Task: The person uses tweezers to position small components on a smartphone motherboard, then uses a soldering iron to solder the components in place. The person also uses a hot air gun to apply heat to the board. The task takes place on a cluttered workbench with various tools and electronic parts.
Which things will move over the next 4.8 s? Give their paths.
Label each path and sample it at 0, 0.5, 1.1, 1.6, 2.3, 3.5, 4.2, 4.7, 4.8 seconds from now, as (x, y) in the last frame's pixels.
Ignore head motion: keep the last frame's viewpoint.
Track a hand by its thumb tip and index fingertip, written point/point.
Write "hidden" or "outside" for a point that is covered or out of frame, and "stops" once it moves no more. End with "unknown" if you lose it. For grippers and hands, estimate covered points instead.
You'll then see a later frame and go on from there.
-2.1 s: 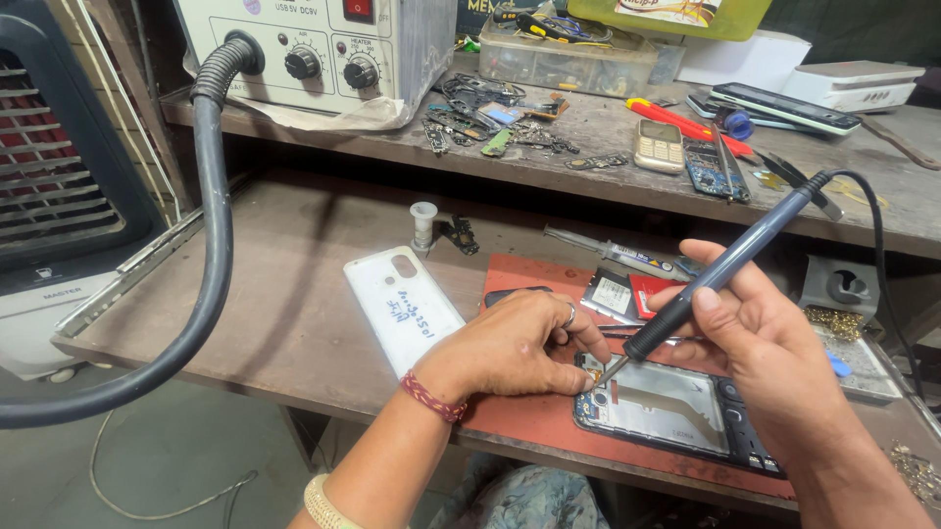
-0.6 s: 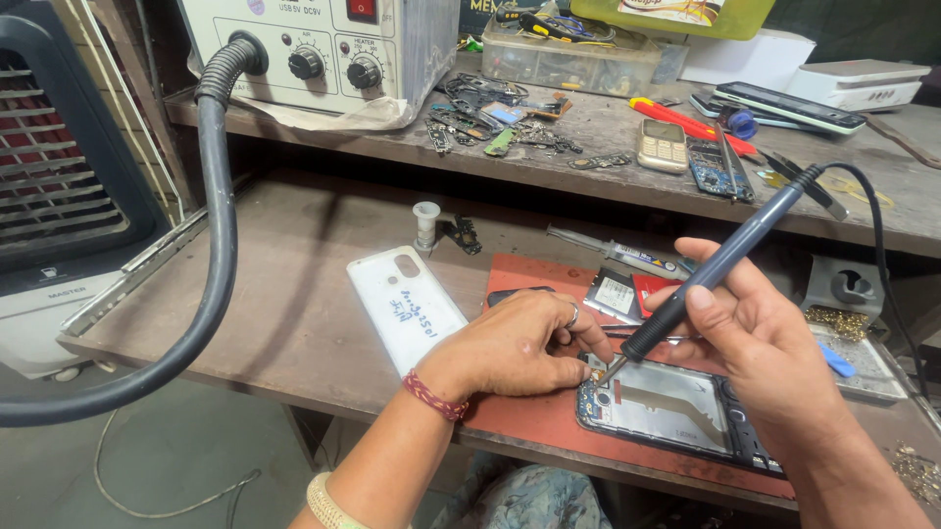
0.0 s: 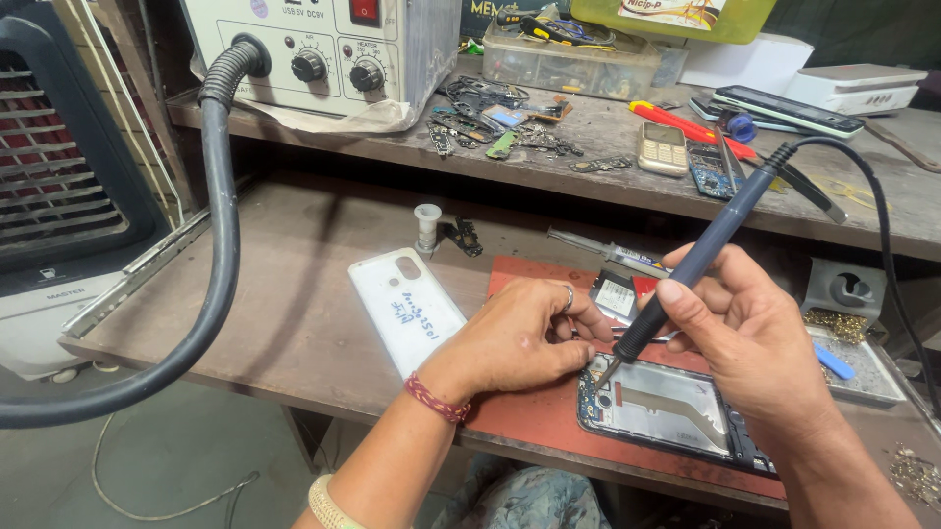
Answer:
blue soldering iron: (695, 262) (713, 266) (704, 270) (708, 267) (718, 266) (709, 268) (708, 264) (846, 267) (905, 269)
left hand: (583, 355)/(599, 338) (584, 341)/(604, 333) (591, 348)/(601, 339) (591, 347)/(599, 337) (586, 355)/(602, 343) (574, 361)/(601, 341) (572, 358)/(602, 341) (595, 346)/(606, 334) (625, 341)/(633, 323)
right hand: (668, 288)/(664, 268) (692, 279)/(689, 267) (683, 288)/(674, 266) (685, 293)/(664, 249) (703, 284)/(690, 251) (692, 283)/(678, 252) (695, 289)/(682, 256) (816, 269)/(809, 259) (871, 268)/(872, 259)

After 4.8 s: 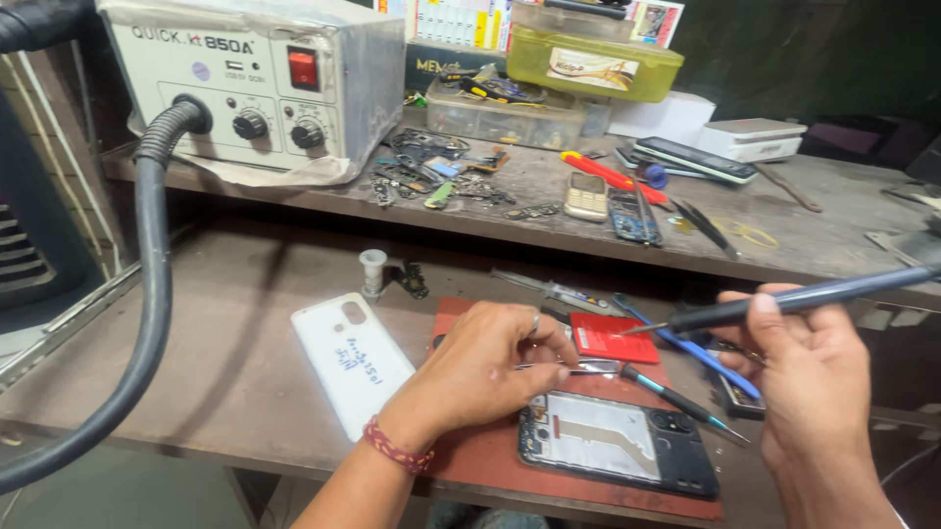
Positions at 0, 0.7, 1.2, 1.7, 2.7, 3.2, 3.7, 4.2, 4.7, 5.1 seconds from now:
blue soldering iron: (787, 301) (893, 368) (856, 382) (856, 380) (823, 329) (655, 320) (640, 324) stops
left hand: (555, 379)/(562, 361) (705, 353)/(711, 337) (713, 355)/(715, 343) (692, 360)/(700, 346) (545, 375)/(545, 365) (502, 395)/(517, 379) (509, 400)/(521, 384) stops
right hand: (760, 302)/(761, 293) (847, 357)/(882, 355) (796, 364)/(817, 361) (796, 360)/(818, 357) (796, 317)/(788, 323) (645, 314)/(630, 326) (637, 315)/(621, 326) (628, 318)/(616, 325) stops

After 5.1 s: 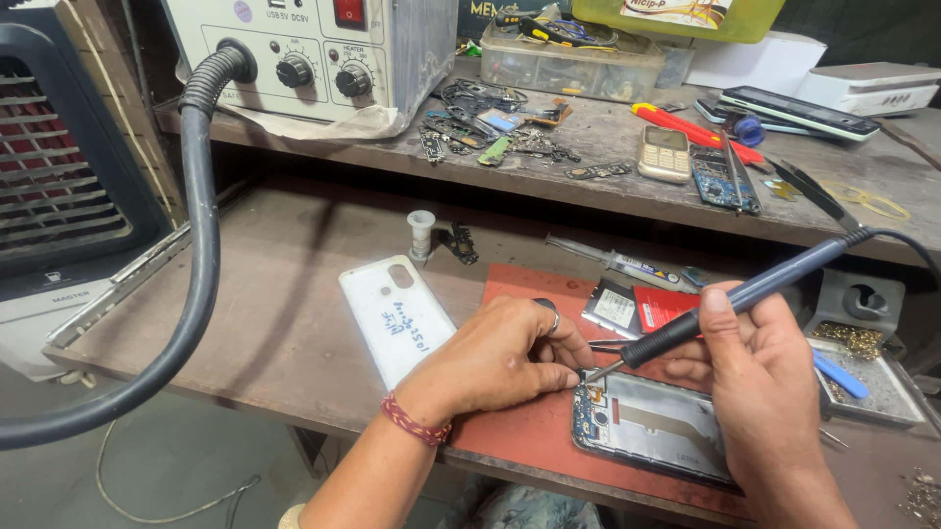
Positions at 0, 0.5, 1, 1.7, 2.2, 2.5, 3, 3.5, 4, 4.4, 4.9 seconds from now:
blue soldering iron: (723, 306) (723, 308) (726, 308) (731, 307) (724, 302) (733, 305) (902, 317) outside outside outside outside
left hand: (568, 381)/(582, 363) (565, 375)/(581, 362) (563, 369)/(582, 359) (567, 372)/(585, 361) (570, 374)/(585, 361) (569, 375)/(584, 362) (619, 339)/(632, 325) (761, 348)/(758, 323) (776, 356)/(771, 337) (768, 360)/(762, 341) (749, 339)/(750, 316)
right hand: (716, 291)/(700, 299) (713, 297)/(700, 303) (720, 298)/(703, 302) (718, 302)/(703, 291) (701, 298)/(700, 298) (711, 293)/(709, 300) (882, 303)/(875, 291) outside outside (896, 271)/outside (930, 294)/(935, 295)

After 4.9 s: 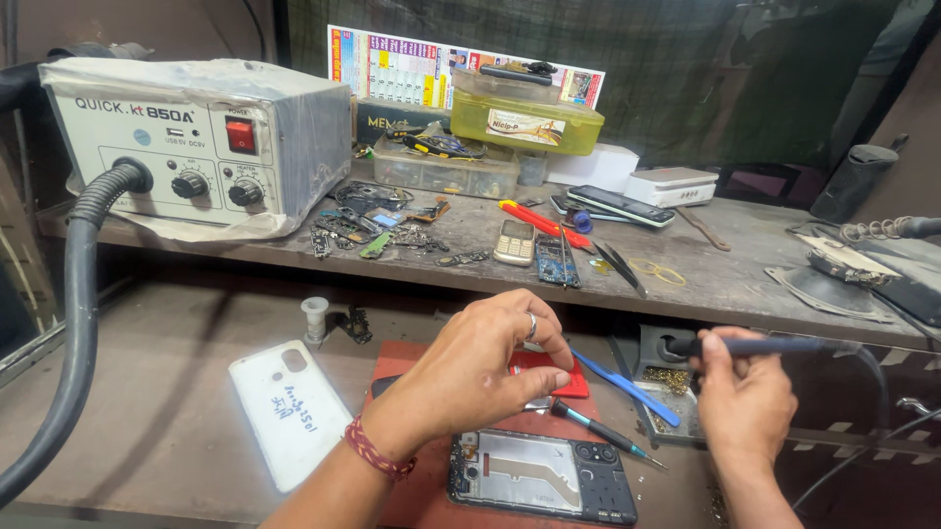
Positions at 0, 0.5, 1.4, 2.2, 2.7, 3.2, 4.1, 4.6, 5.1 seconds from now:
blue soldering iron: (743, 347) (729, 357) hidden hidden hidden hidden (711, 349) stops
black hot air gun with hose: (21, 82) (21, 82) (21, 82) (11, 104) outside (153, 76) (404, 245) (387, 268) (398, 311)
left hand: (560, 385)/(559, 367) (553, 400)/(553, 378) (294, 270)/(288, 247) (22, 143)/outside (4, 114)/outside (70, 110)/(83, 52) (325, 229)/(275, 239) (421, 292)/(413, 247) (413, 324)/(420, 285)
right hand: (706, 338)/(713, 338) (673, 363)/(707, 352) (373, 323)/(375, 312) (223, 149)/(193, 161) (282, 181)/(253, 194) (333, 181)/(325, 182) (449, 354)/(462, 338) (471, 362)/(469, 331) (519, 401)/(520, 388)

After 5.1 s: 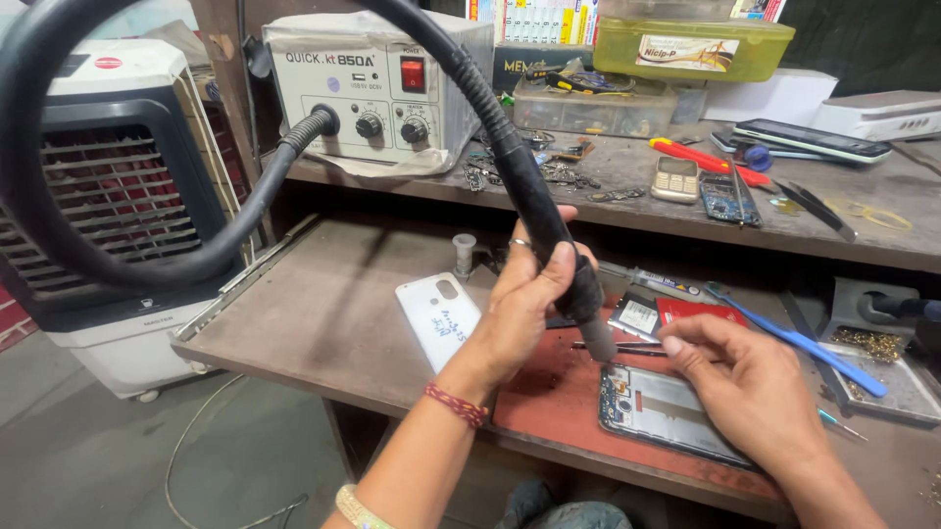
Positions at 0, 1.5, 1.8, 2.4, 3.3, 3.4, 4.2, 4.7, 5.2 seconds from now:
black hot air gun with hose: (548, 235) (576, 245) (584, 239) (584, 256) (577, 240) (572, 232) (558, 234) (557, 236) (551, 241)
opened smartphone: (682, 414) (682, 414) (682, 414) (682, 414) (669, 404) (669, 399) stops
left hand: (566, 248)/(569, 213) (591, 255)/(599, 229) (598, 257)/(606, 228) (596, 264)/(601, 237) (581, 245)/(586, 216) (575, 242)/(578, 214) (564, 241)/(568, 215) (563, 249)/(567, 223) (559, 248)/(563, 222)
right hand: (669, 344)/(669, 333) (656, 366)/(663, 356) (662, 371)/(662, 359) (666, 398)/(677, 371) (661, 434)/(663, 356) (671, 434)/(665, 352) (662, 435)/(664, 357) (662, 436)/(665, 359) (662, 427)/(664, 357)

